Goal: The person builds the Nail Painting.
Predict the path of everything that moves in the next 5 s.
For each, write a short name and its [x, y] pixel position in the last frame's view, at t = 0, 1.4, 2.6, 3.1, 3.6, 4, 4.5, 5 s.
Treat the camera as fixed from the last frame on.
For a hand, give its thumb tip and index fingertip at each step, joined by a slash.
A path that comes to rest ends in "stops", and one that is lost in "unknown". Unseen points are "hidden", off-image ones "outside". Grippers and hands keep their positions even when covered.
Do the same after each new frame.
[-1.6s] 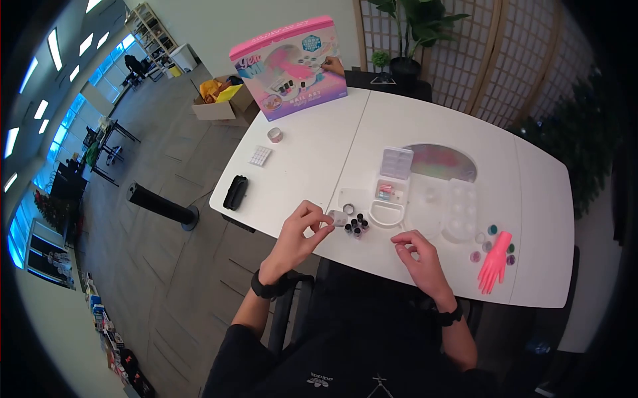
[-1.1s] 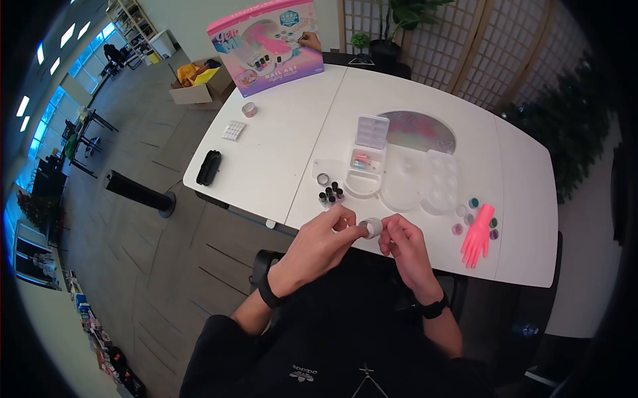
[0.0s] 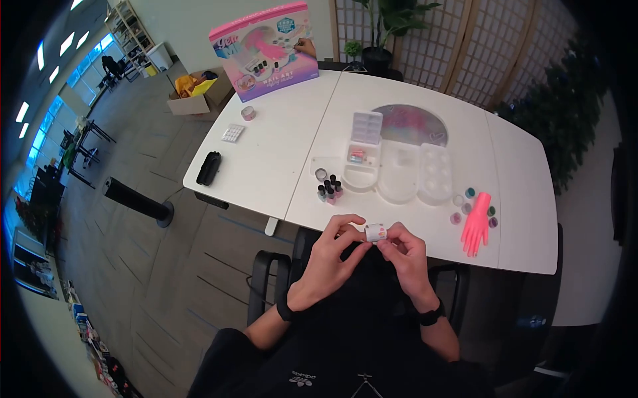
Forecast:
white nail sticker roll: [376, 233] [373, 248] [380, 251] [378, 247] [374, 246] [376, 247] [373, 249] [384, 238]
left hand: [366, 248]/[366, 240] [365, 255]/[370, 249] [373, 263]/[376, 254] [368, 259]/[369, 252] [366, 257]/[365, 249] [365, 256]/[365, 252] [364, 255]/[361, 256] [373, 257]/[378, 239]
right hand: [377, 243]/[375, 240] [368, 254]/[377, 257] [377, 254]/[386, 261] [380, 253]/[375, 249] [374, 252]/[376, 251] [375, 251]/[379, 248] [375, 254]/[372, 245] [385, 244]/[384, 245]

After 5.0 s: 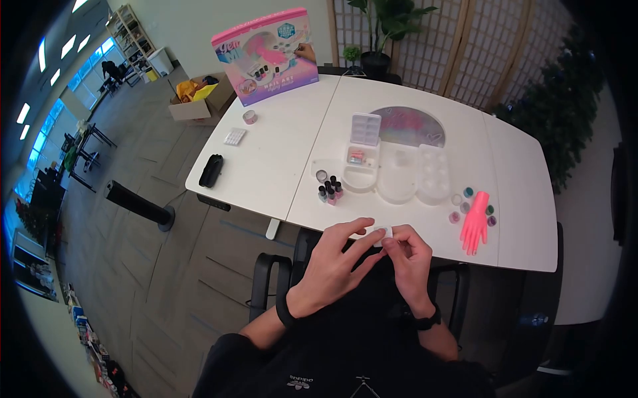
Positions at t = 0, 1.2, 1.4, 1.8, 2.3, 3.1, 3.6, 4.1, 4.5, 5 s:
white nail sticker roll: [384, 234] hidden hidden hidden [374, 150] [369, 159] stops
purple patterned nail sticker roll: [322, 176] hidden hidden hidden hidden [328, 162] [376, 202] [378, 208] [381, 207] [388, 206]
left hand: [373, 253]/[377, 235] [367, 162]/[366, 158] [365, 161]/[363, 160] [364, 158]/[369, 158] [358, 149]/[367, 151] [317, 181]/[321, 175] [357, 220]/[370, 210] [368, 223]/[373, 214] [372, 228]/[372, 219] [373, 232]/[376, 217]
right hand: [385, 240]/[383, 241] [375, 205]/[378, 191] [375, 205]/[377, 192] [377, 207]/[379, 190] [382, 205]/[383, 188] [381, 208]/[376, 201] [379, 213]/[374, 214] [373, 223]/[377, 223] [382, 220]/[377, 218] [390, 217]/[386, 219]

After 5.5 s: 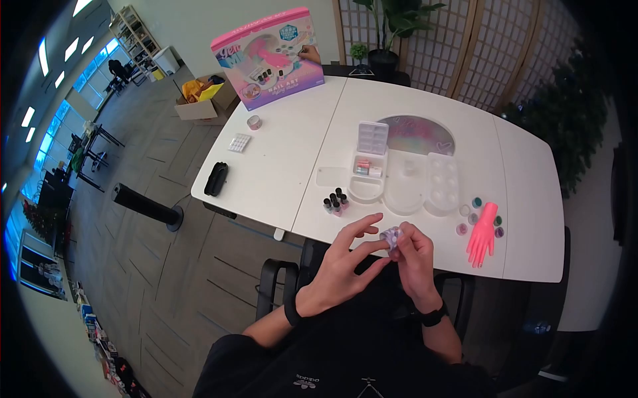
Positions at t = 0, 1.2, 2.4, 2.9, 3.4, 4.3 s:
purple patterned nail sticker roll: [392, 237] [383, 234] [391, 236] [385, 234] [386, 237] [392, 202]
left hand: [385, 261]/[388, 245] [374, 241]/[377, 237] [381, 244]/[382, 236] [378, 234]/[381, 236] [377, 234]/[381, 240] [382, 208]/[385, 197]
right hand: [399, 233]/[396, 247] [384, 242]/[383, 237] [396, 238]/[392, 239] [382, 243]/[389, 236] [383, 246]/[389, 239] [396, 202]/[389, 205]

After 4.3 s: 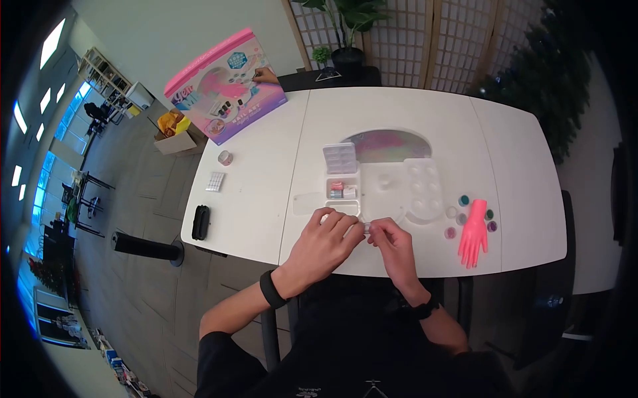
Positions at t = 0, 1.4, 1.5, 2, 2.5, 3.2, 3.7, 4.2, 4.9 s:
purple patterned nail sticker roll: [366, 229] [350, 178] [350, 179] [352, 179] [351, 182] [351, 184] [350, 185] hidden hidden
clear plastic compartment lid: [309, 203] hidden hidden hidden hidden hidden [309, 200] [334, 185] [340, 188]
left hand: [357, 238]/[357, 228] [342, 183]/[343, 182] [342, 185]/[344, 183] [342, 185]/[343, 183] [344, 185]/[341, 183] [340, 187]/[343, 186] [300, 217]/[299, 177] [321, 200]/[320, 159] [330, 201]/[336, 178]
right hand: [371, 227]/[365, 230] [377, 223]/[370, 217] [378, 222]/[371, 217] [381, 224]/[373, 217] [380, 225]/[374, 219] [377, 227]/[370, 223] unknown

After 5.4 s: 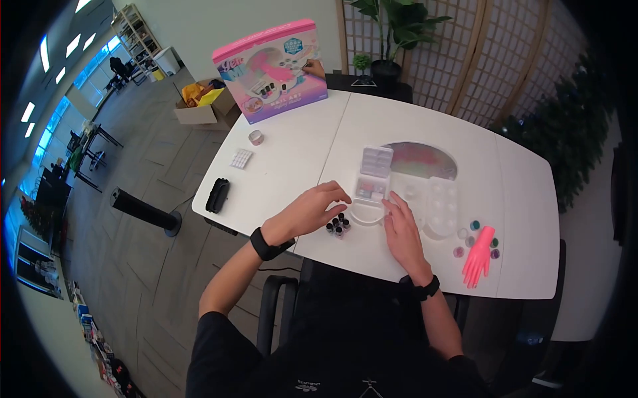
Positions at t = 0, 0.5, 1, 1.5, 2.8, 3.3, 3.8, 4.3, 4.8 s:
purple nail polish bottle: [335, 223] [335, 219] [333, 203] [361, 202] stops
bright pink nail polish bottle: [346, 225] [346, 225] [346, 225] [346, 225] [348, 226] [364, 221] [367, 208] stops
light pink nail polish bottle: [339, 232] [339, 232] [339, 232] [339, 232] [342, 232] [346, 225] [356, 229] [362, 235] [362, 236]
left hand: [345, 207]/[348, 199] [337, 220]/[335, 210] [336, 195]/[332, 191] [364, 200]/[357, 196] [337, 234]/[339, 223] [340, 221]/[342, 213] [351, 234]/[355, 224] [356, 241]/[361, 230] [333, 235]/[334, 218]
right hand: [387, 216]/[385, 202] [368, 231]/[365, 222] [378, 231]/[376, 222] [384, 231]/[381, 224] [351, 228]/[348, 219] [371, 216]/[368, 208] [369, 212]/[369, 204] [368, 213]/[368, 200] [363, 219]/[363, 208]

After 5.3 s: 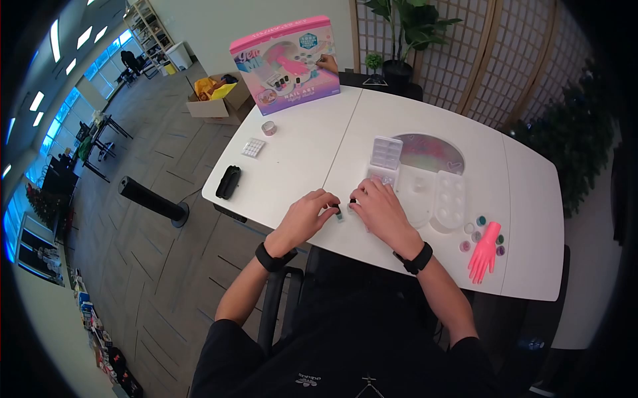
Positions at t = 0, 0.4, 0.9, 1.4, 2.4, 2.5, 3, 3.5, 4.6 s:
teal nail polish bottle: [338, 213] [350, 211] [363, 219] [383, 211] [448, 244] [448, 244] stops
pale glitter nail polish bottle: [353, 203] [390, 194] [385, 196] stops
purple glitter pot: [500, 251] [500, 251] [500, 251] [500, 251] hidden hidden [502, 249] [503, 221] [448, 180]
left hand: [335, 211]/[336, 204] [347, 207]/[345, 200] [362, 217]/[358, 208] [386, 209]/[378, 200] [453, 245]/[443, 238] [452, 245]/[443, 237] [445, 250]/[441, 238] [425, 251]/[438, 226] [419, 249]/[429, 225]
right hand: [353, 207]/[357, 201] [390, 192]/[400, 189] [382, 198]/[390, 193] [387, 204]/[396, 197] [506, 245]/[507, 241] [508, 243]/[509, 241] [502, 251]/[506, 248] [503, 227]/[507, 220] [466, 187]/[466, 179]

